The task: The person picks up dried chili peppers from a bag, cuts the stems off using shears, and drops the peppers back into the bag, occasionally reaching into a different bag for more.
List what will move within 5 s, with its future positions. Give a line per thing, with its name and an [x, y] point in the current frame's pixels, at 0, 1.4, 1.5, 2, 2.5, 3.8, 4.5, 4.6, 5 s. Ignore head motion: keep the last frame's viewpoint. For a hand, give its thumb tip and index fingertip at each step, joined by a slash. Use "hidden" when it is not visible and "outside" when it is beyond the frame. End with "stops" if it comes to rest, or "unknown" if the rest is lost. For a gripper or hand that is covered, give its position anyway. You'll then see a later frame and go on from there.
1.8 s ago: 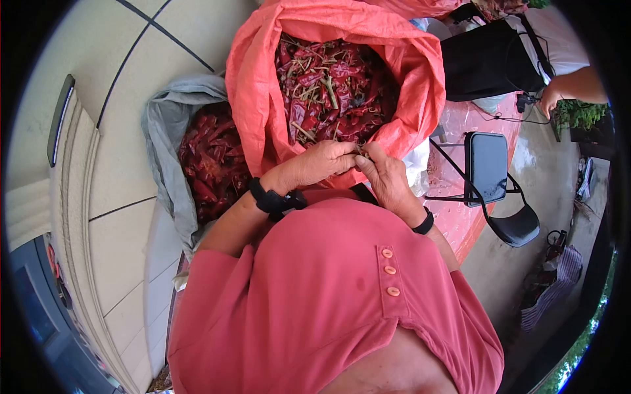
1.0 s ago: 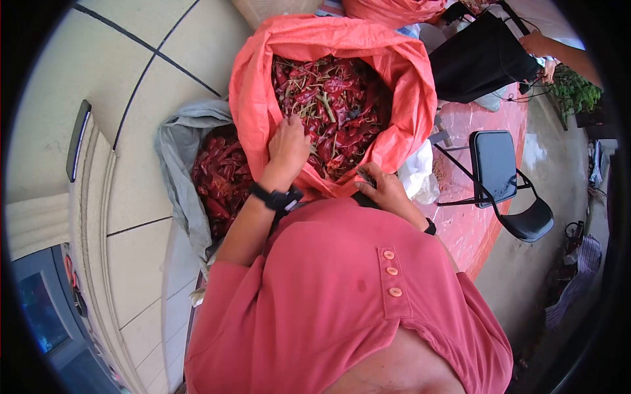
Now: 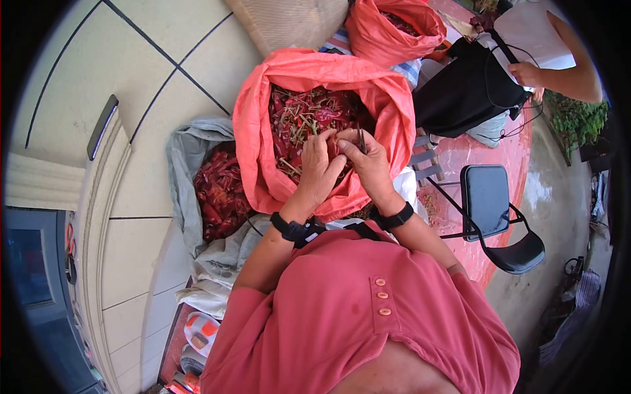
small metal shears: [362, 142] [382, 203] [377, 203] [367, 203] [346, 167] [343, 174] [336, 171] [344, 163] [352, 165]
dried red chili pepper: [333, 147] [251, 169] [238, 173] hidden hidden hidden hidden hidden hidden
dried red chili pepper: hidden hidden hidden hidden [323, 157] [318, 177] [325, 171] [327, 171] [337, 168]
left hand: [342, 155]/[332, 132] [263, 173]/[253, 163] [247, 176]/[237, 162] [310, 145]/[303, 146] [328, 150]/[323, 152] [318, 184]/[314, 168] [329, 174]/[331, 182] [329, 173]/[338, 180] [335, 173]/[347, 167]
right hand: [343, 141]/[340, 133] [374, 198]/[376, 207] [370, 202]/[374, 211] [357, 199]/[363, 206] [328, 163]/[334, 161] [326, 182]/[327, 178] [328, 162]/[327, 157] [330, 157]/[329, 156] [346, 149]/[338, 152]

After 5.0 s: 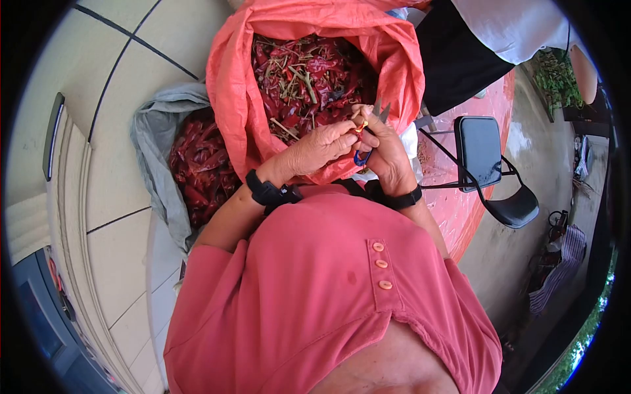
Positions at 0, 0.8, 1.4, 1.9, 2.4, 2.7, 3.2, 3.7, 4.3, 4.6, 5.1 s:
small metal shears: [375, 126] [385, 162] [398, 177] [379, 112] [363, 126] [376, 118] [413, 135] [394, 164] [396, 172] [383, 145] [366, 125]
dried red chili pepper: hidden hidden [327, 76] [352, 122] [341, 122] [349, 129] [307, 141] hidden hidden hidden hidden
left hand: [355, 136]/[365, 127] [298, 95]/[299, 81] [324, 80]/[328, 72] [340, 146]/[346, 136] [349, 130]/[350, 126] [355, 132]/[352, 142] [311, 145]/[315, 133] [280, 119]/[280, 105] [318, 105]/[322, 97] [309, 111]/[307, 107] [306, 85]/[301, 81]
right hand: [366, 106]/[355, 109] [382, 166]/[383, 158] [389, 174]/[387, 168] [358, 110]/[357, 113] [346, 124]/[347, 115] [356, 115]/[352, 117] [396, 128]/[392, 125] [385, 163]/[385, 156] [386, 167]/[385, 163] [373, 141]/[371, 137] [346, 128]/[346, 121]

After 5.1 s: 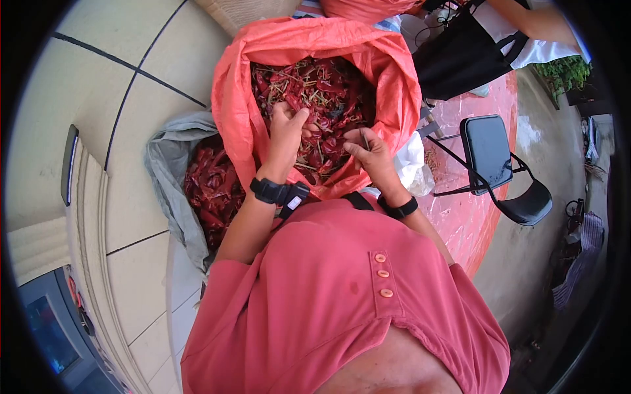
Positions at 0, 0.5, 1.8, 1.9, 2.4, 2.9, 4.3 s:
small metal shears: [365, 141] [372, 127] [392, 174] [392, 174] [400, 179] [364, 135] [395, 166]
dried red chili pepper: [296, 106] [324, 122] hidden hidden hidden hidden hidden
left hand: [304, 108]/[299, 104] [327, 122]/[317, 105] [228, 166]/[222, 153] [252, 150]/[246, 137] [331, 122]/[322, 117] [348, 141]/[341, 132] [346, 146]/[353, 140]
right hand: [346, 146]/[345, 139] [351, 127]/[351, 127] [388, 174]/[388, 168] [390, 174]/[389, 167] [393, 177]/[391, 173] [345, 135]/[347, 132] [396, 162]/[393, 168]

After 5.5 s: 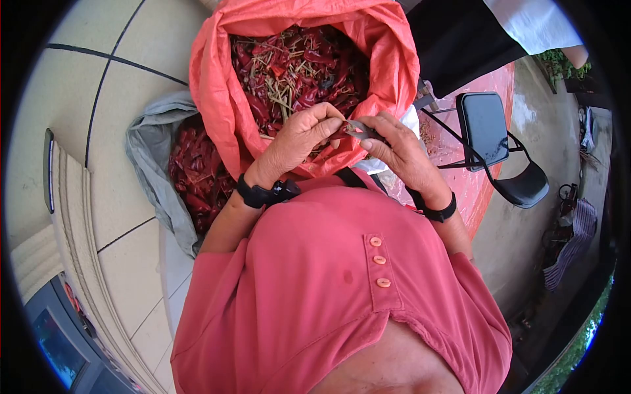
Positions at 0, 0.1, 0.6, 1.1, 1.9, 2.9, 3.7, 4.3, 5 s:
small metal shears: [363, 131] [363, 132] [359, 135] [352, 151] [356, 169] [376, 149] [364, 160] [381, 132] [360, 107]
dried red chili pepper: [341, 131] [341, 132] [340, 136] [338, 150] [341, 164] [331, 159] hidden hidden hidden
dried red chili pepper: hidden hidden hidden hidden hidden hidden hidden [304, 89] [332, 104]
left hand: [337, 122]/[342, 127] [339, 122]/[342, 127] [340, 134]/[344, 134] [336, 149]/[339, 148] [346, 162]/[348, 159] [326, 158]/[327, 152] [299, 111]/[296, 98] [302, 80]/[300, 85] [337, 118]/[337, 80]
right hand: [362, 145]/[360, 125] [364, 146]/[359, 125] [358, 149]/[352, 131] [355, 164]/[354, 139] [353, 182]/[357, 167] [372, 156]/[375, 152] [360, 165]/[366, 159] [359, 142]/[367, 126] [343, 107]/[348, 98]

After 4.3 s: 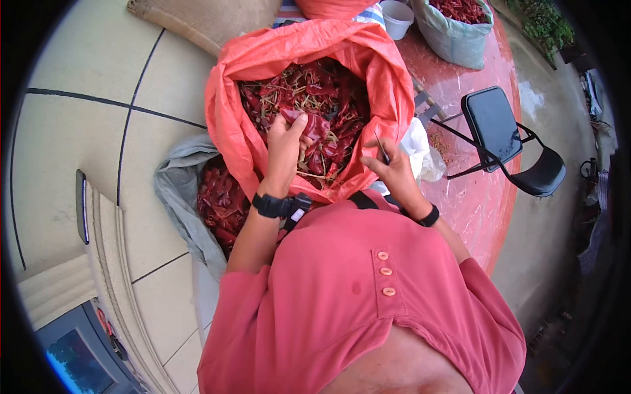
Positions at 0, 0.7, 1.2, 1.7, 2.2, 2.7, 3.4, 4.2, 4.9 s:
small metal shears: [383, 151] [357, 131] [359, 129] [410, 126] [411, 154] [407, 158] [355, 117] [356, 123] [402, 160]
dried red chili pepper: [307, 123] [333, 133] [335, 150] [308, 163] hidden hidden hidden hidden hidden
dried red chili pepper: hidden hidden hidden hidden hidden hidden [320, 136] [331, 147] hidden
left hand: [303, 115]/[303, 120] [340, 145]/[332, 110] [340, 157]/[328, 160] [311, 168]/[313, 151] [233, 184]/[225, 170] [266, 152]/[270, 140] [330, 145]/[319, 127] [337, 152]/[340, 158] [231, 179]/[222, 167]
right hand: [364, 164]/[369, 147] [343, 134]/[345, 126] [343, 141]/[343, 144] [399, 125]/[395, 126] [405, 154]/[403, 153] [399, 159]/[397, 155] [336, 130]/[332, 124] [342, 128]/[339, 134] [397, 162]/[400, 161]

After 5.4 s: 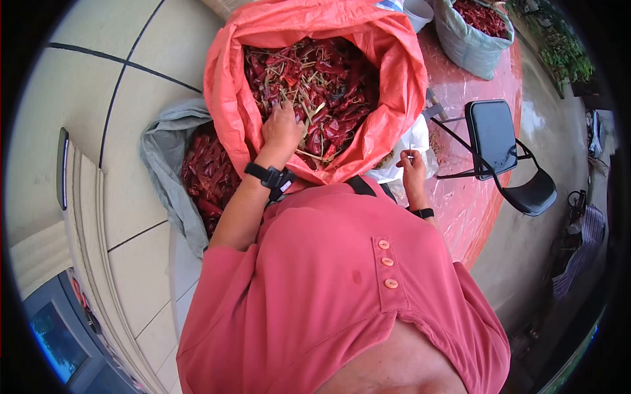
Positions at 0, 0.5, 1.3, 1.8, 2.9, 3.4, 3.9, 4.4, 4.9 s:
small metal shears: [410, 158] [369, 119] [347, 117] [362, 113] [405, 156] [413, 154] [367, 97] [345, 112] [408, 103]
dried red chili pepper: hidden [300, 94] [329, 122] [334, 134] hidden hidden hidden hidden hidden
dried red chili pepper: hidden hidden hidden hidden hidden [302, 102] [329, 108] [335, 124] [304, 140]
left hand: [299, 120]/[288, 110] [301, 100]/[305, 100] [340, 130]/[335, 113] [342, 140]/[338, 135] [310, 126]/[307, 120] [314, 108]/[305, 100] [334, 119]/[327, 101] [342, 119]/[346, 128] [311, 145]/[316, 138]
right hand: [402, 152]/[402, 153] [346, 130]/[351, 117] [334, 117]/[337, 110] [347, 119]/[347, 122] [398, 151]/[394, 146] [401, 150]/[400, 146] [346, 100]/[347, 100] [339, 110]/[342, 108] [394, 94]/[391, 91]

